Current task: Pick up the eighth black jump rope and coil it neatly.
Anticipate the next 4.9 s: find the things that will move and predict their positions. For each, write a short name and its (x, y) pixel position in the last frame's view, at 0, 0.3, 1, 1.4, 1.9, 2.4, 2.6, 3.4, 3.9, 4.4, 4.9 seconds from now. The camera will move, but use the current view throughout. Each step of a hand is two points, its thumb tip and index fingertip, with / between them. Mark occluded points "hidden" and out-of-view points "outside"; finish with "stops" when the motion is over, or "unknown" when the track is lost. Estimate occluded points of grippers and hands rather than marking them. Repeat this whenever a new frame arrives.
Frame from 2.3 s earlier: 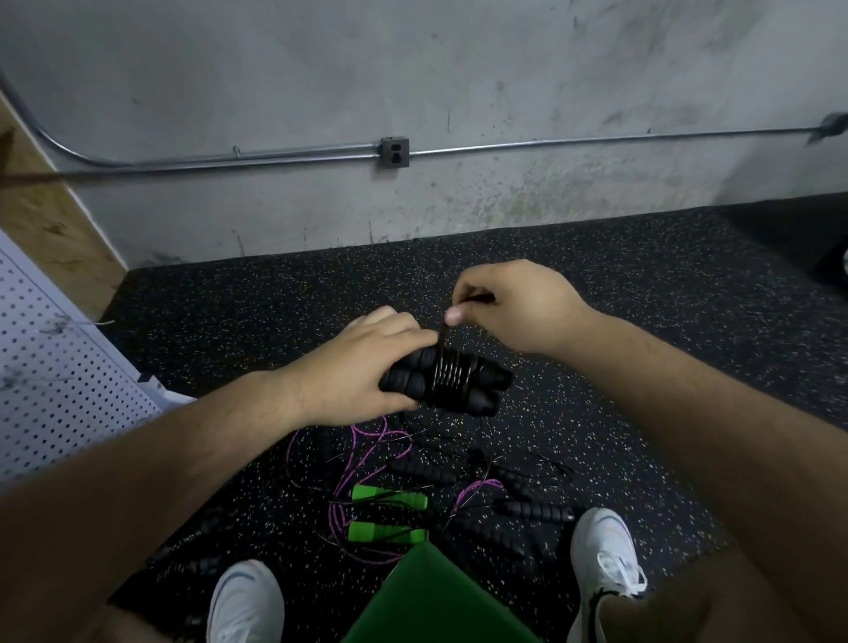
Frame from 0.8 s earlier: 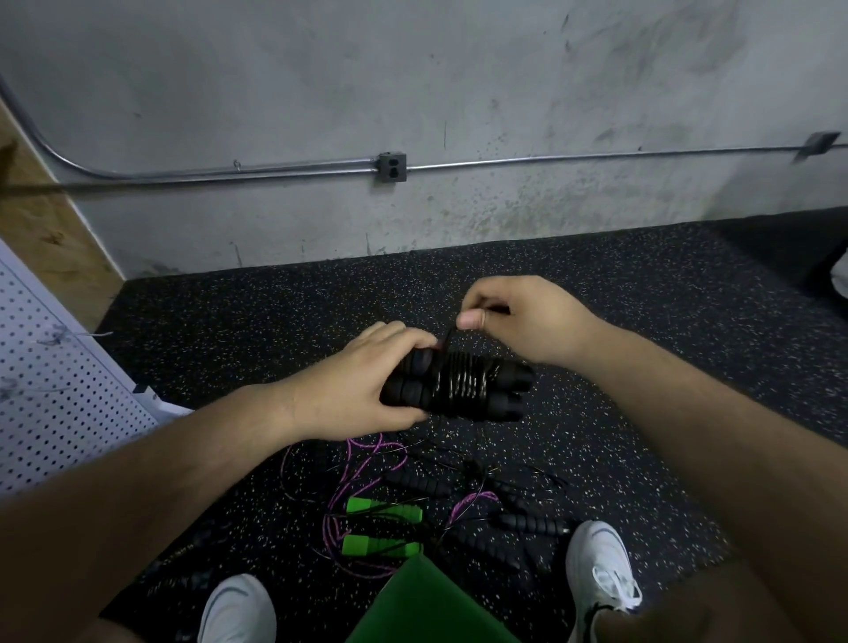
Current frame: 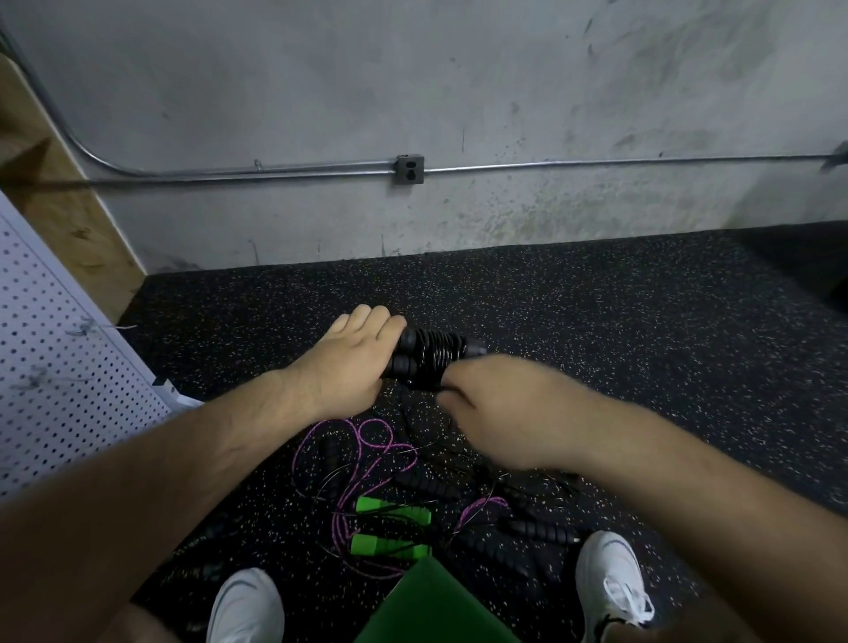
black jump rope with foam handles: (427, 358) (480, 404) (430, 289) (392, 258) (406, 265) (410, 258) (400, 256) (421, 253) (398, 256) (410, 258) (414, 264)
left hand: (373, 370)/(403, 323) (423, 402)/(469, 351) (436, 330)/(411, 271) (410, 291)/(380, 246) (403, 294)/(402, 251) (400, 282)/(391, 234) (387, 268)/(381, 216) (410, 304)/(421, 241) (373, 254)/(384, 216) (385, 257)/(398, 218) (390, 267)/(400, 220)
right hand: (437, 390)/(453, 406) (482, 331)/(474, 334) (437, 355)/(418, 350) (397, 333)/(408, 285) (436, 336)/(420, 264) (410, 339)/(398, 275) (412, 322)/(403, 276) (421, 285)/(410, 257) (459, 290)/(451, 277) (464, 309)/(453, 296) (451, 323)/(441, 313)

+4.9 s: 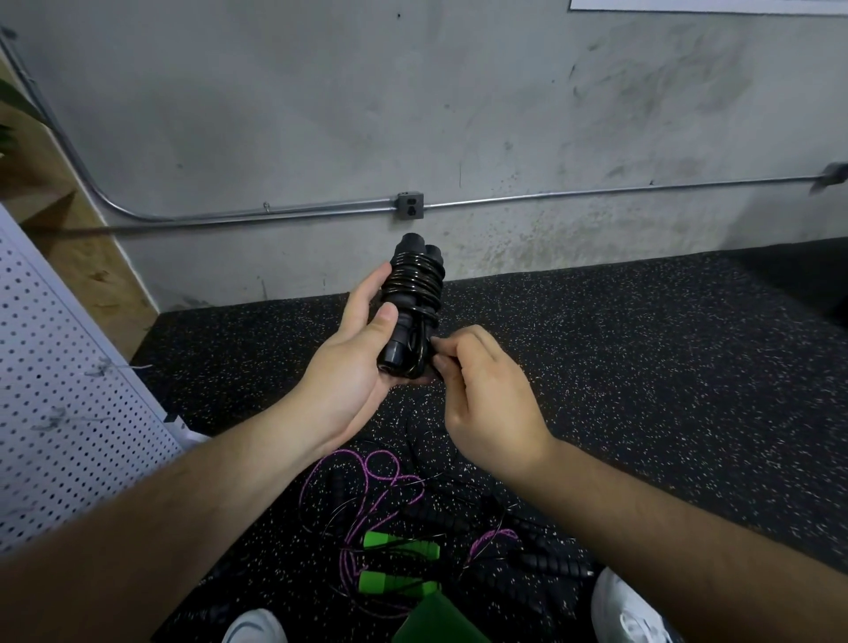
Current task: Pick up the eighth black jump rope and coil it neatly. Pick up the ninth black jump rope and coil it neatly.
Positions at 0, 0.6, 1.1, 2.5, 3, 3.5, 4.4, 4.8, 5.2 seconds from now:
black jump rope with foam handles: (411, 304) (406, 313) (419, 309) (414, 357) (404, 368) (387, 378) (215, 510) (173, 626) hidden
left hand: (389, 308)/(397, 265) (386, 312)/(394, 277) (415, 350)/(413, 283) (399, 318)/(405, 328) (383, 314)/(391, 331) (353, 316)/(363, 328) (204, 537)/(205, 484) (166, 641)/(166, 589) (253, 579)/(255, 564)
right hand: (447, 358)/(437, 348) (439, 346)/(433, 344) (434, 343)/(424, 337) (387, 393)/(411, 317) (381, 421)/(402, 331) (406, 412)/(398, 349) (224, 526)/(234, 477) (175, 637)/(190, 578) (258, 573)/(260, 542)

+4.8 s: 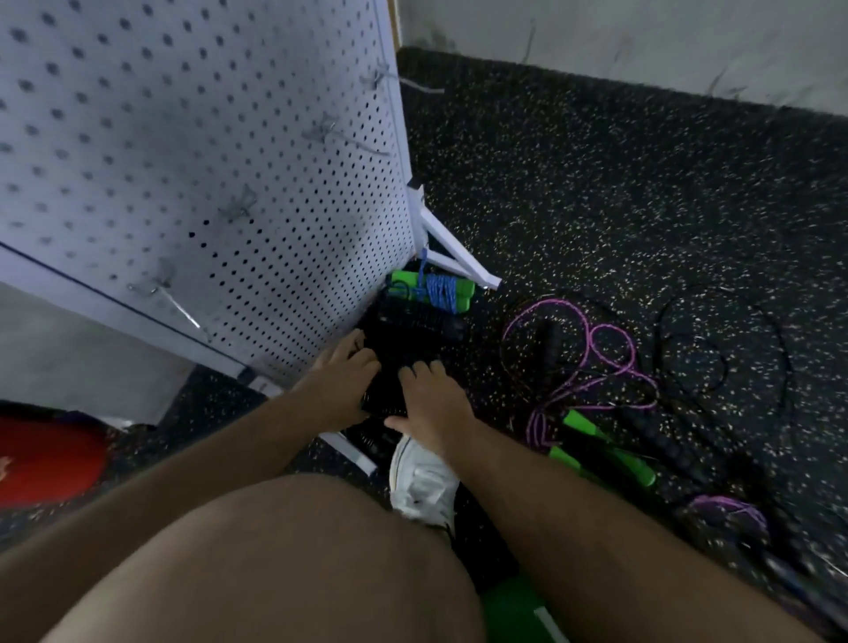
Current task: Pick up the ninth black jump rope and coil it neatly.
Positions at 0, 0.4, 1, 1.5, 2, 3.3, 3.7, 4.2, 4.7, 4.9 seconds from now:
black jump rope with foam handles: (656, 444) (656, 444) (656, 444) (629, 428) (759, 419) outside outside outside outside outside
left hand: (374, 413)/(379, 365) (465, 411)/(461, 389) (607, 453)/(607, 430) (599, 443)/(601, 438) outside unknown
right hand: (384, 417)/(402, 369) (468, 406)/(474, 372) (639, 467)/(639, 435) (634, 467)/(634, 438) outside outside unknown

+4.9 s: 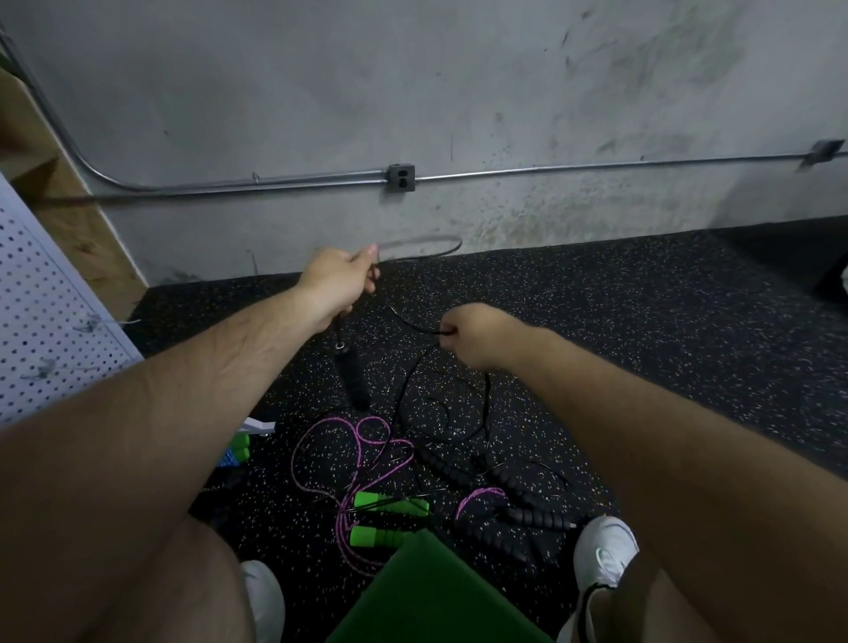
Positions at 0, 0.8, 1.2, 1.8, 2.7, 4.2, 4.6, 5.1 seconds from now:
black jump rope with foam handles: (391, 345) (402, 341) (415, 329) (409, 344) (428, 421) (446, 322) (421, 326) (421, 317)
left hand: (375, 247)/(380, 275) (429, 249)/(445, 272) (418, 211)/(452, 246) (416, 209)/(439, 225) (434, 227)/(451, 244) (377, 280)/(362, 315) (410, 351)/(423, 281) (420, 343)/(410, 283)
right hand: (449, 341)/(447, 344) (482, 277)/(480, 265) (416, 267)/(417, 279) (394, 318)/(400, 327) (431, 296)/(429, 300) (456, 355)/(467, 304) (430, 344)/(439, 295) (442, 332)/(446, 293)

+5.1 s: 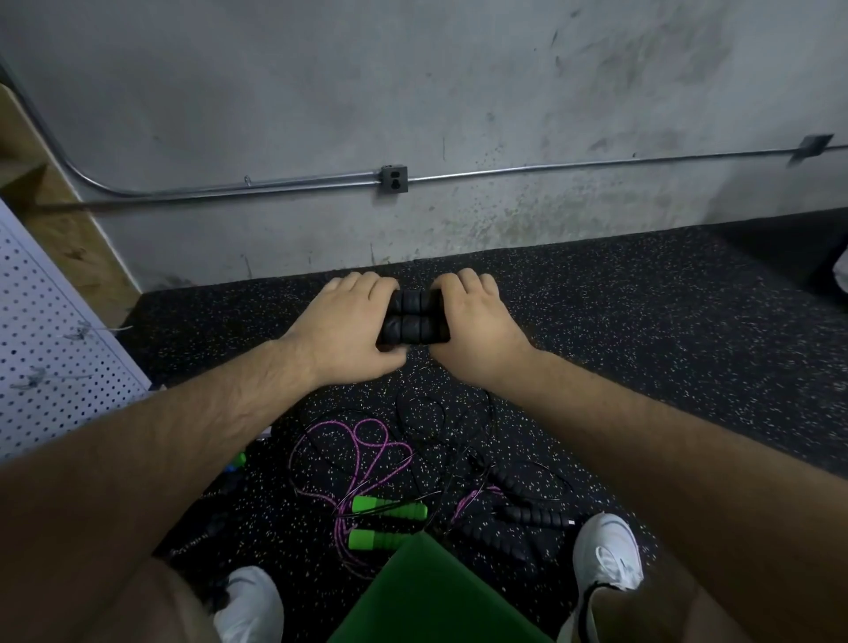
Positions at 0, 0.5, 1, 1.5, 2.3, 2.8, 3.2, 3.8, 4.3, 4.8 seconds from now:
black jump rope with foam handles: (413, 318) (403, 282) (389, 270) (335, 307) (380, 334) (402, 338) (376, 321) (388, 364) (413, 318) (370, 314)
left hand: (412, 345)/(401, 285) (407, 304)/(422, 239) (381, 288)/(390, 229) (327, 324)/(350, 267) (374, 357)/(371, 292) (399, 364)/(394, 294) (375, 347)/(366, 285) (389, 389)/(398, 328) (409, 353)/(405, 270) (364, 343)/(373, 276)
right hand: (434, 333)/(438, 294) (409, 321)/(448, 274) (262, 369)/(268, 376) (396, 326)/(401, 347) (412, 326)/(418, 333) (432, 315)/(416, 315) (392, 380)/(397, 406) (425, 307)/(423, 319) (438, 336)/(425, 349) (399, 361)/(416, 383)

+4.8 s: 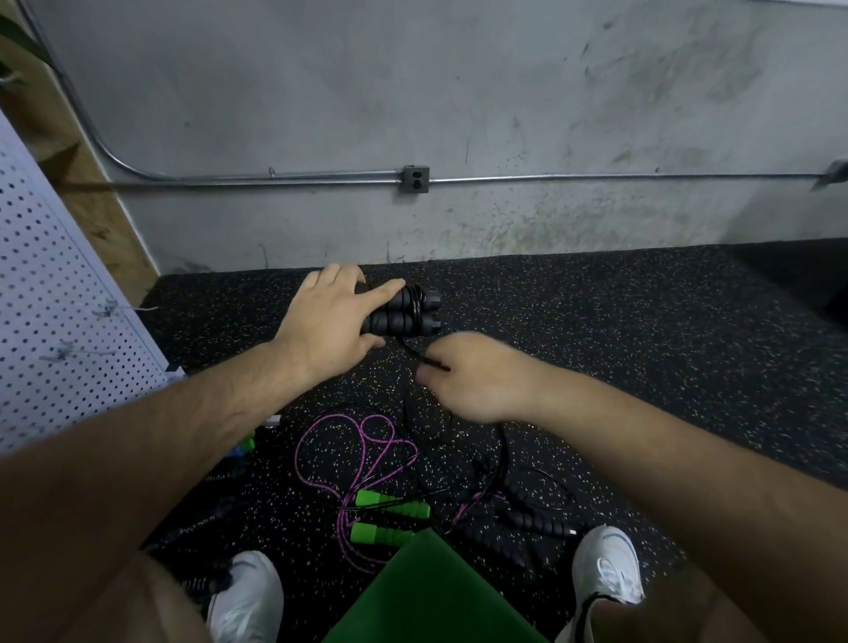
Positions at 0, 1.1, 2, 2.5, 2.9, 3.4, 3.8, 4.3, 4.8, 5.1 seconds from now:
black jump rope with foam handles: (396, 310) (416, 302) (459, 336) (428, 300) (446, 361) (461, 313) (418, 301) (473, 376) (472, 308) (435, 316)
left hand: (387, 339)/(400, 274) (406, 327)/(410, 259) (441, 369)/(452, 300) (406, 319)/(419, 268) (429, 375)/(451, 321) (437, 352)/(444, 284) (393, 328)/(402, 271) (446, 402)/(466, 340) (433, 343)/(445, 275) (396, 335)/(410, 283)
right hand: (424, 359)/(439, 382) (415, 368)/(422, 393) (473, 330)/(475, 333) (423, 362)/(437, 387) (459, 306)/(465, 304) (446, 351)/(440, 380) (406, 385)/(423, 413) (481, 300)/(489, 294) (443, 349)/(434, 382) (412, 395)/(422, 419)

